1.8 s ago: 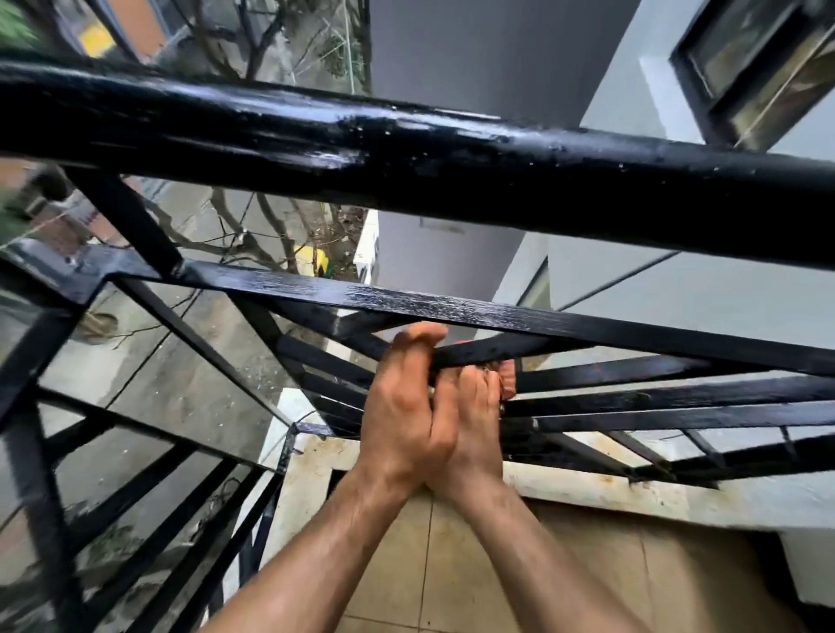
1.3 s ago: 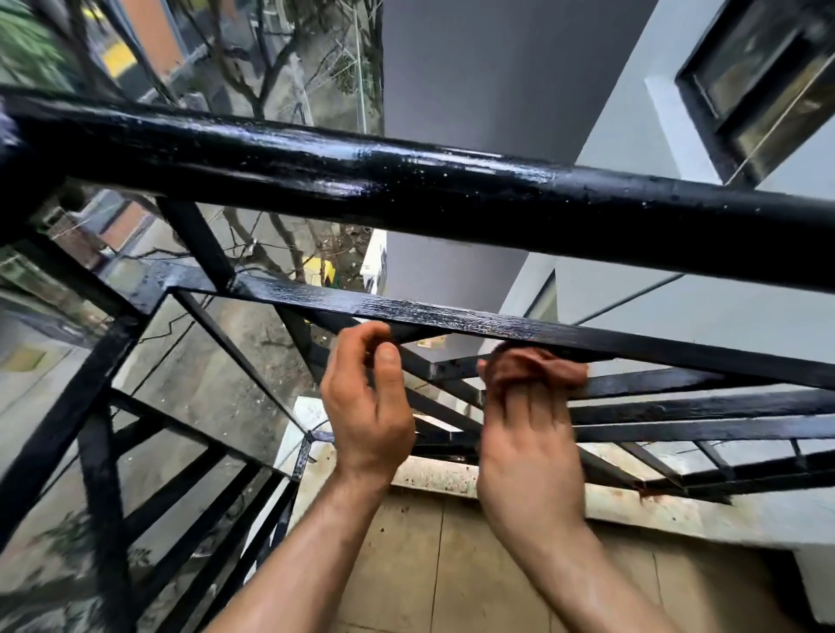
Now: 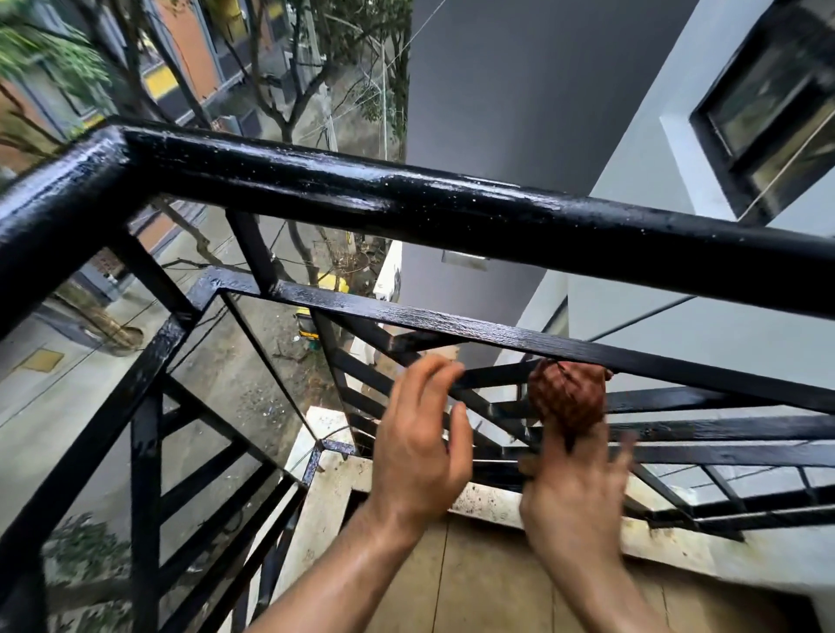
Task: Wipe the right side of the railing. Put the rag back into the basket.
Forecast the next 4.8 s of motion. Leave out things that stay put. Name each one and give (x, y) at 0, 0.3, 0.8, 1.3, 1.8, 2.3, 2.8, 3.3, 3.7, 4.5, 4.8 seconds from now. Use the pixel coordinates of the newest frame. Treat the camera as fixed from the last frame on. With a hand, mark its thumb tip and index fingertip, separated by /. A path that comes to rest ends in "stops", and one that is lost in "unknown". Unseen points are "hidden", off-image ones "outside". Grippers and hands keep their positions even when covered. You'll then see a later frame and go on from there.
reddish-brown checkered rag: (568, 394) (629, 419) (465, 409) (521, 430) (598, 463) (598, 502) (644, 526) (728, 559) (788, 567) outside outside
left hand: (464, 408)/(462, 371) (478, 430)/(475, 375) (443, 429)/(442, 402) (473, 467)/(477, 452) (495, 475)/(499, 459) (566, 502)/(578, 533) (600, 494)/(609, 499) (663, 494)/(668, 509) (671, 471)/(695, 510) (604, 607)/(539, 489) outside/(624, 627)
right hand: (547, 475)/(548, 415) (622, 492)/(631, 437) (450, 461)/(444, 427) (490, 469)/(504, 420) (568, 503)/(563, 477) (621, 539)/(604, 493) (713, 566)/(716, 567) (774, 539)/(760, 542) outside (714, 555)/(723, 522) (794, 632)/(785, 560)

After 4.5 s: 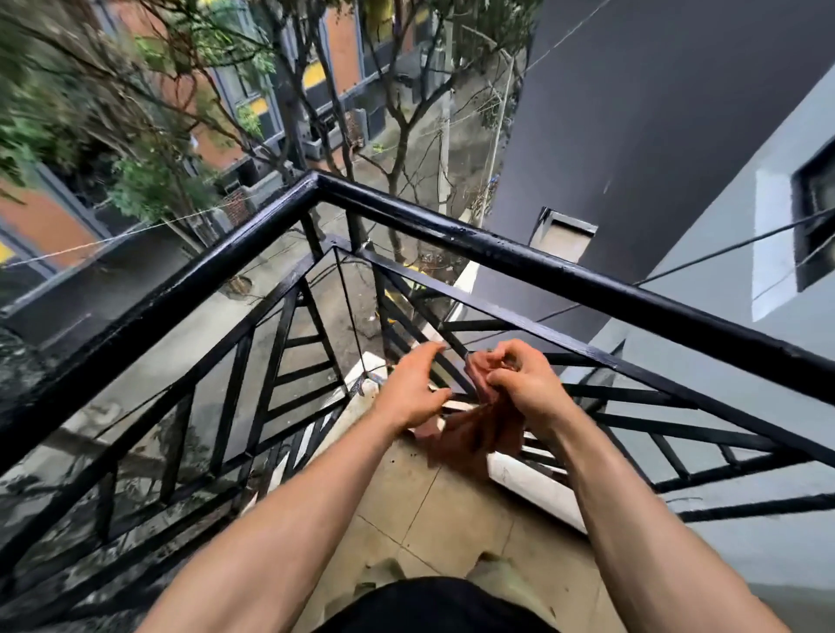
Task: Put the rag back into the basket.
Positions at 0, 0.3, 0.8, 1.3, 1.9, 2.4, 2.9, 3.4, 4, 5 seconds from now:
reddish-brown checkered rag: (480, 420) (494, 449) (487, 426) (409, 539) outside outside outside hidden hidden hidden
left hand: (450, 398)/(443, 355) (449, 393)/(446, 390) (358, 460)/(371, 438) (291, 607)/(279, 616) outside outside unknown
right hand: (495, 384)/(494, 364) (488, 385)/(491, 362) (552, 404)/(571, 394) (474, 471)/(449, 463) outside outside unknown

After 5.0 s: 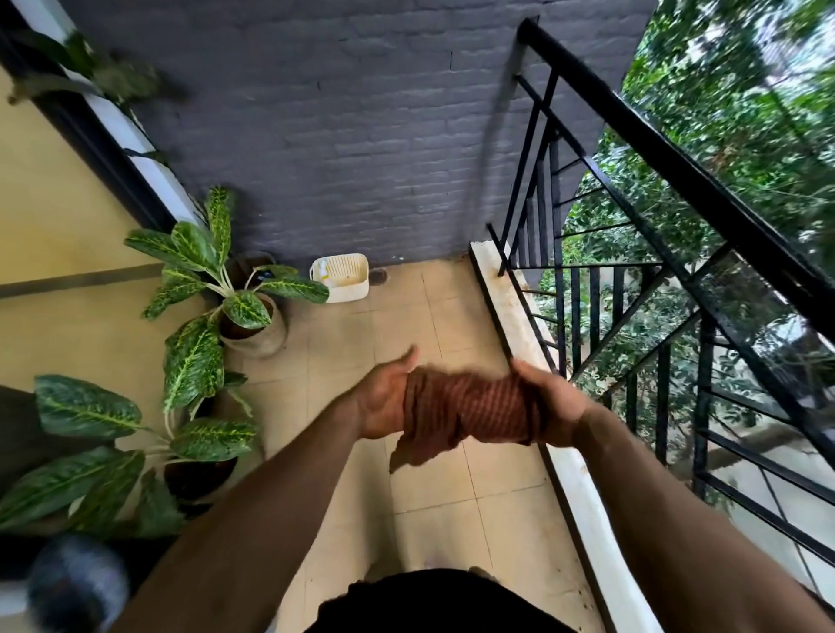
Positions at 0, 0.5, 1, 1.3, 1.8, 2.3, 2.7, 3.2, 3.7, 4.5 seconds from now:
reddish-brown checkered rag: (466, 409) (461, 444) (457, 436) (439, 427) (343, 432) (393, 405) (433, 398) (410, 372) (412, 359) (427, 398)
left hand: (423, 350)/(452, 388) (408, 428)/(420, 427) (404, 426)/(385, 383) (395, 420)/(404, 394) (352, 390)/(367, 396) (340, 386)/(337, 385) (367, 337)/(367, 352) (418, 339)/(416, 348) (400, 326)/(408, 309) (412, 415)/(410, 358)
right hand: (511, 351)/(487, 384) (496, 426)/(483, 430) (506, 422)/(507, 398) (498, 408)/(496, 399) (404, 433)/(406, 381) (443, 395)/(438, 396) (476, 316)/(469, 331) (392, 401)/(385, 372) (417, 379)/(419, 369) (416, 386)/(447, 360)

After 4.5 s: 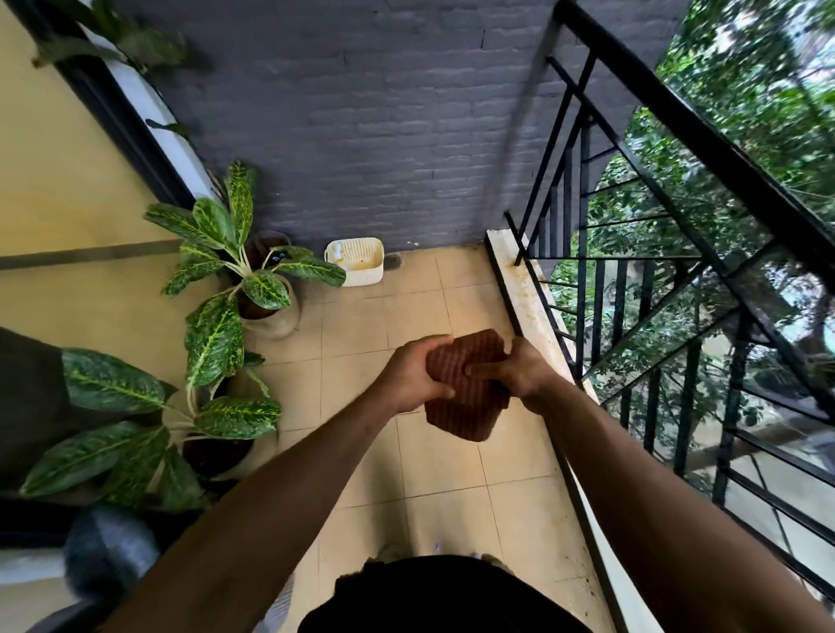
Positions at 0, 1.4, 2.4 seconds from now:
reddish-brown checkered rag: (466, 384) (401, 225) (360, 205)
left hand: (451, 400)/(448, 343) (400, 219)/(406, 223) (350, 209)/(354, 208)
right hand: (459, 371)/(485, 346) (411, 201)/(418, 219) (364, 200)/(365, 203)

